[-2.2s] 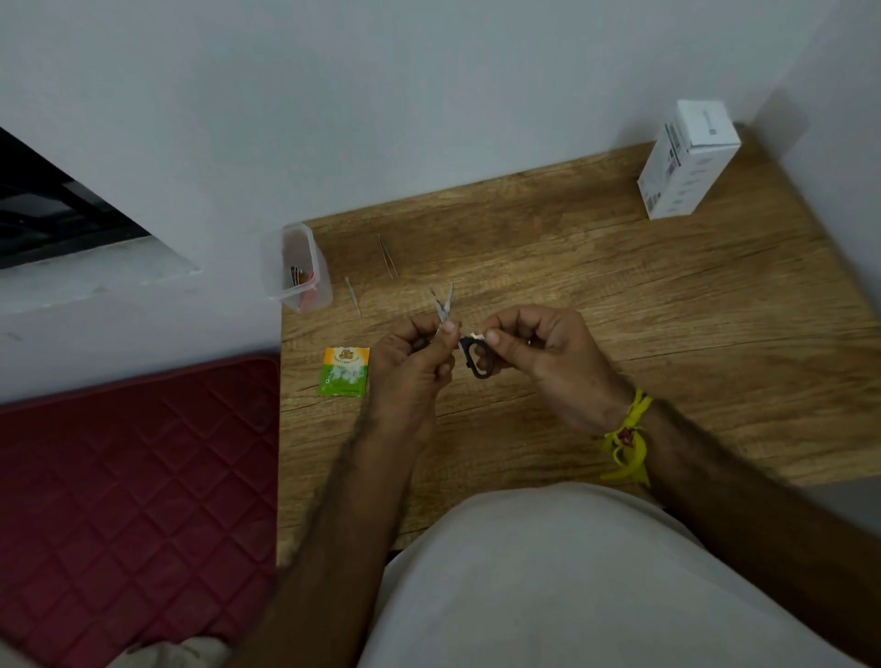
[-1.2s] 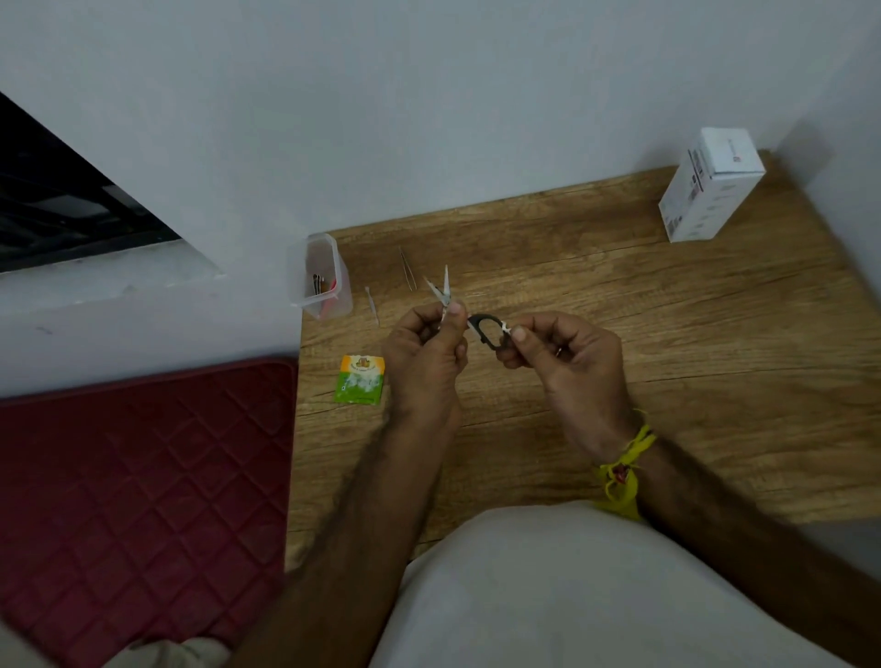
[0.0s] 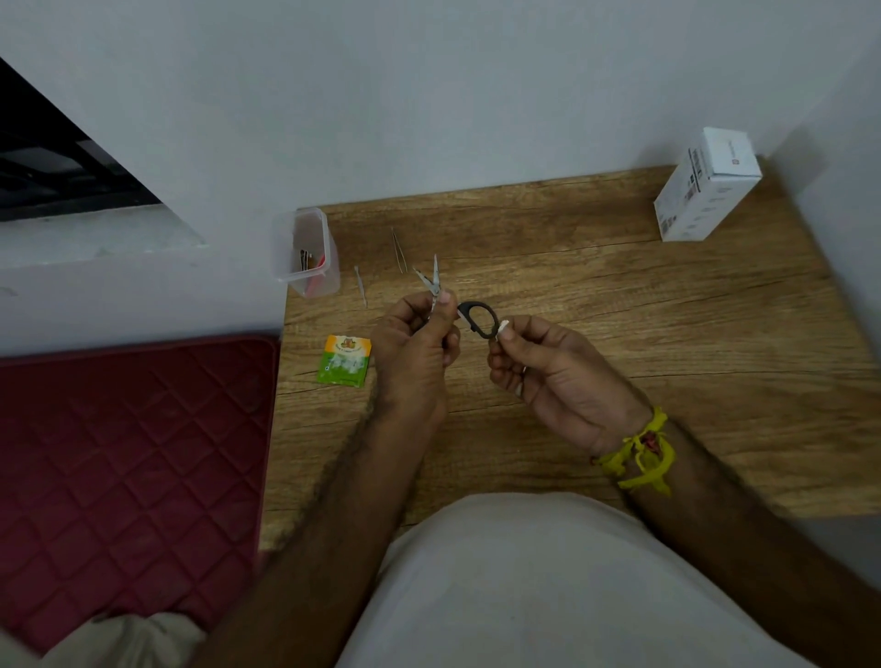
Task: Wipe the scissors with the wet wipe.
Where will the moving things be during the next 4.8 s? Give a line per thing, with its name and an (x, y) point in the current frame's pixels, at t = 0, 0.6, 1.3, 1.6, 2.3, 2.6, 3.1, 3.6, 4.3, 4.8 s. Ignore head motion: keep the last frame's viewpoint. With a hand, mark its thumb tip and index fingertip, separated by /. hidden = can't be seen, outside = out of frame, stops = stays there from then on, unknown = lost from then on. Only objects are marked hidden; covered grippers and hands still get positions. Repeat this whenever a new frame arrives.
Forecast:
small black-handled scissors: (443, 303) (470, 313) (474, 323) (473, 330) (476, 316) (467, 315) (469, 314) (466, 320) (487, 324) (484, 335)
small white wet wipe: (502, 328) (505, 332) (489, 343) (483, 357) (496, 327) (488, 326) (496, 337) (499, 338) (515, 310) (524, 303)
left hand: (448, 297)/(445, 304) (476, 309)/(478, 315) (476, 320)/(476, 323) (475, 327)/(475, 330) (478, 312)/(479, 313) (471, 314)/(473, 316) (476, 314)/(477, 317) (470, 317)/(470, 319) (482, 328)/(484, 315) (482, 333)/(484, 330)
right hand: (499, 334)/(493, 333) (497, 343)/(482, 333) (499, 367)/(475, 360) (489, 372)/(470, 373) (500, 336)/(497, 331) (493, 330)/(490, 324) (492, 348)/(481, 342) (501, 346)/(494, 342) (515, 316)/(499, 317) (529, 307)/(522, 310)

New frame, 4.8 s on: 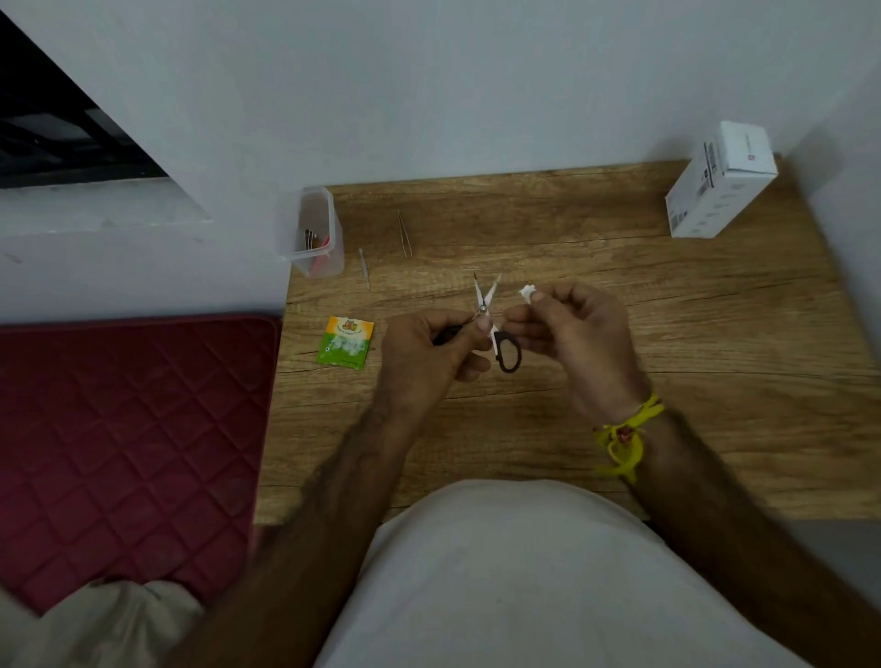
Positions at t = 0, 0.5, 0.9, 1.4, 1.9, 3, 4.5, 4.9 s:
small black-handled scissors: (486, 322) (496, 331) (494, 340) (506, 340) (508, 344) (500, 339) (506, 329) (496, 331)
small white wet wipe: (527, 292) (491, 285) (484, 310) (499, 309) (501, 318) (502, 319) (496, 319) (489, 321)
left hand: (484, 320)/(486, 317) (493, 337)/(504, 325) (491, 340)/(504, 330) (499, 342)/(515, 336) (501, 346)/(516, 340) (495, 342)/(508, 334) (491, 334)/(513, 319) (483, 328)/(510, 315)
right hand: (532, 296)/(525, 299) (505, 290)/(504, 290) (504, 309)/(498, 299) (513, 309)/(508, 301) (516, 321)/(509, 309) (523, 329)/(518, 315) (515, 320)/(510, 312) (508, 323)/(501, 310)

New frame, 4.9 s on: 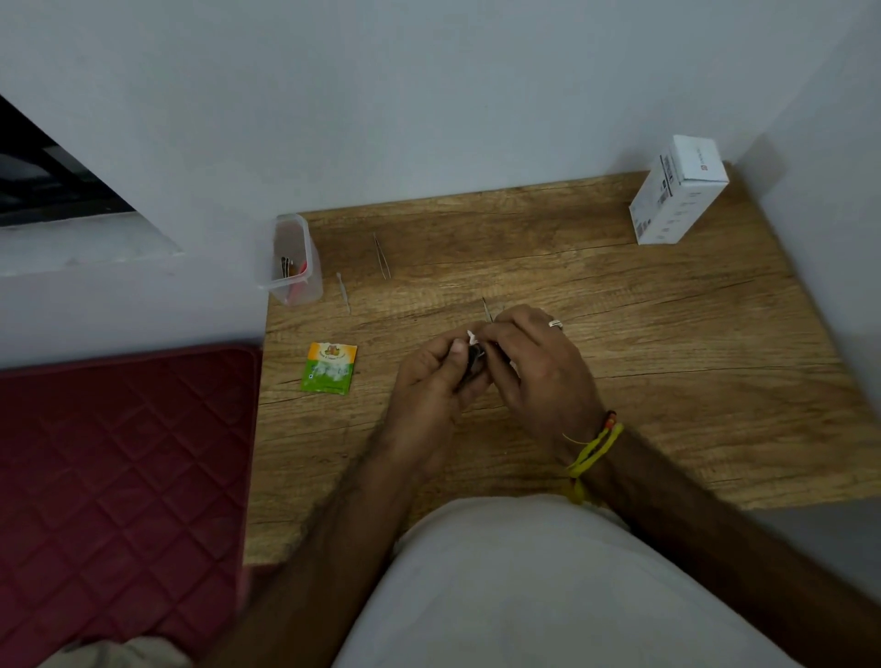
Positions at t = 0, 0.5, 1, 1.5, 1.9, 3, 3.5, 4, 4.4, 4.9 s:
small black-handled scissors: (480, 347) (489, 340) (469, 353) (477, 344) (480, 345) (483, 336) (472, 333) (467, 319) stops
small white wet wipe: (472, 337) (479, 336) (464, 350) (480, 340) (475, 348) (479, 350) (461, 365) (460, 376) (468, 371) (476, 362)
left hand: (467, 345)/(492, 330) (472, 349)/(488, 337) (469, 313)/(469, 337) (462, 318)/(465, 333) (466, 321)/(470, 338) (466, 312)/(472, 329) (454, 311)/(460, 325) (445, 300)/(452, 315) (438, 296)/(445, 310) (443, 301)/(451, 318)
right hand: (491, 338)/(483, 325) (501, 337)/(495, 326) (485, 342)/(478, 332) (502, 334)/(500, 327) (492, 345)/(491, 338) (493, 354)/(492, 346) (479, 361)/(480, 356) (477, 371)/(476, 366) (485, 372)/(484, 366) (492, 363)/(493, 356)

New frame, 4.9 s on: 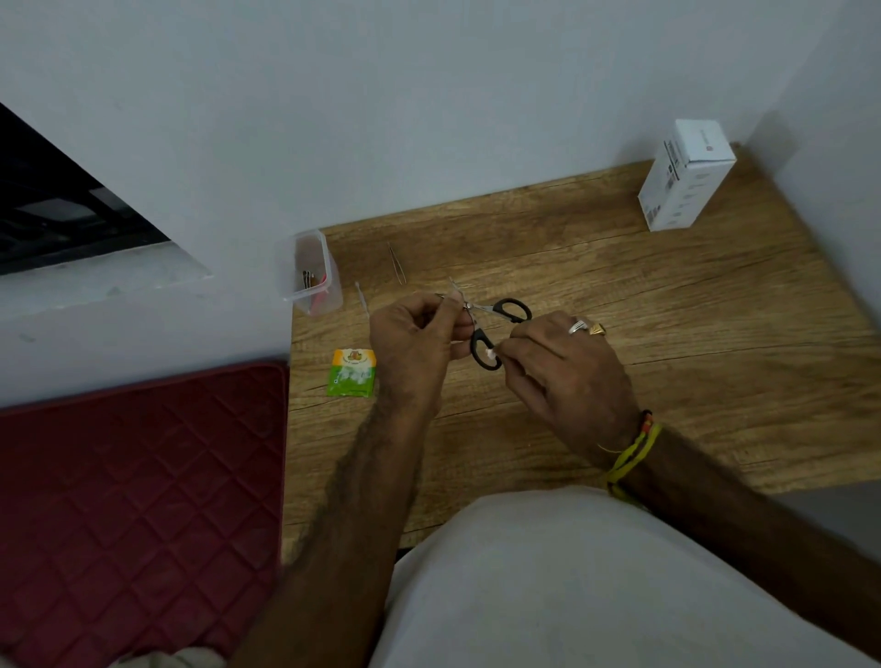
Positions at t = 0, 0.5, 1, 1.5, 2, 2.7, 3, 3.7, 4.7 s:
small black-handled scissors: (476, 314) (476, 322) (487, 326) (483, 335) (478, 347) (477, 346) (474, 345) (471, 337) (468, 338)
small white wet wipe: (491, 353) (487, 346) (485, 333) (479, 338) (482, 337) (487, 343) stops
left hand: (455, 296)/(464, 312) (457, 301)/(466, 315) (467, 304)/(478, 320) (467, 313)/(476, 328) (466, 319)/(472, 343) (464, 320)/(475, 339) (462, 317)/(469, 340) (457, 314)/(470, 332) (453, 320)/(460, 318)
right hand: (507, 352)/(507, 345) (500, 345)/(501, 339) (501, 334)/(500, 326) (498, 336)/(497, 329) (499, 335)/(500, 331) (504, 345)/(503, 339) stops

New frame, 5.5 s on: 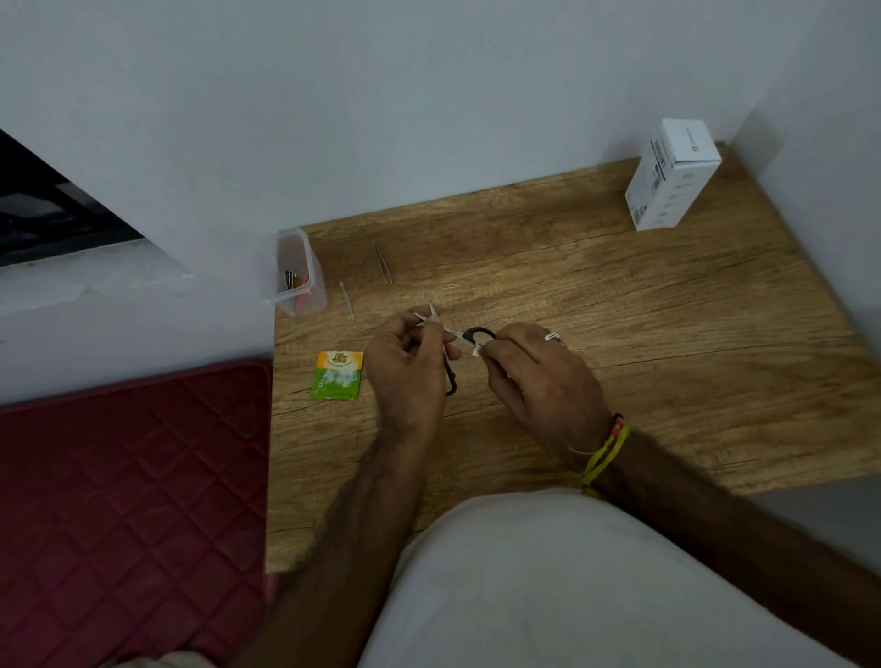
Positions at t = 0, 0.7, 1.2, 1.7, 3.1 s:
small black-handled scissors: (445, 336) (441, 331) (442, 330) (452, 327) (490, 351)
small white wet wipe: (476, 350) (486, 343) (494, 341) (499, 326) (495, 342)
left hand: (428, 318)/(438, 317) (424, 317)/(428, 314) (425, 318)/(431, 313) (437, 312)/(446, 307) (482, 330)/(493, 328)
right hand: (493, 355)/(492, 348) (501, 348)/(500, 339) (507, 340)/(505, 336) (513, 329)/(508, 327) (507, 340)/(509, 340)

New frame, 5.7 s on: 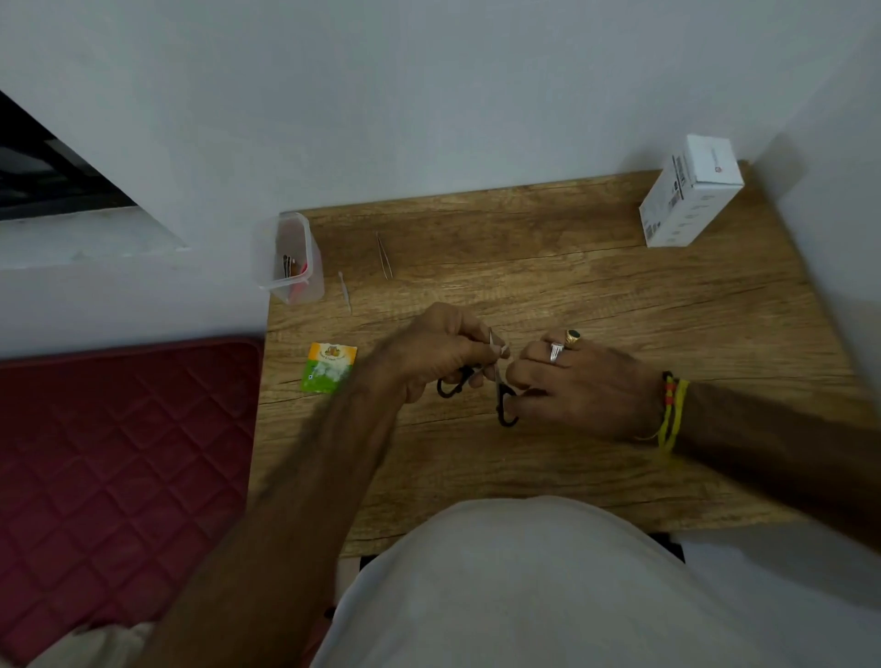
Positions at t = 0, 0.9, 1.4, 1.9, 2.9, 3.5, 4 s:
small black-handled scissors: (490, 369) (480, 349) (480, 343) (482, 351) (486, 318) (499, 324) (492, 323)
left hand: (495, 355)/(496, 360) (470, 327)/(481, 326) (467, 324)/(470, 319) (470, 331)/(475, 327) (474, 315)/(478, 309) (481, 323)/(481, 315) (476, 318)/(479, 316)
right hand: (521, 395)/(504, 397) (508, 355)/(506, 362) (525, 360)/(516, 356) (519, 371)/(510, 364) (517, 355)/(516, 348) (509, 363)/(510, 360) (509, 362)/(506, 364)

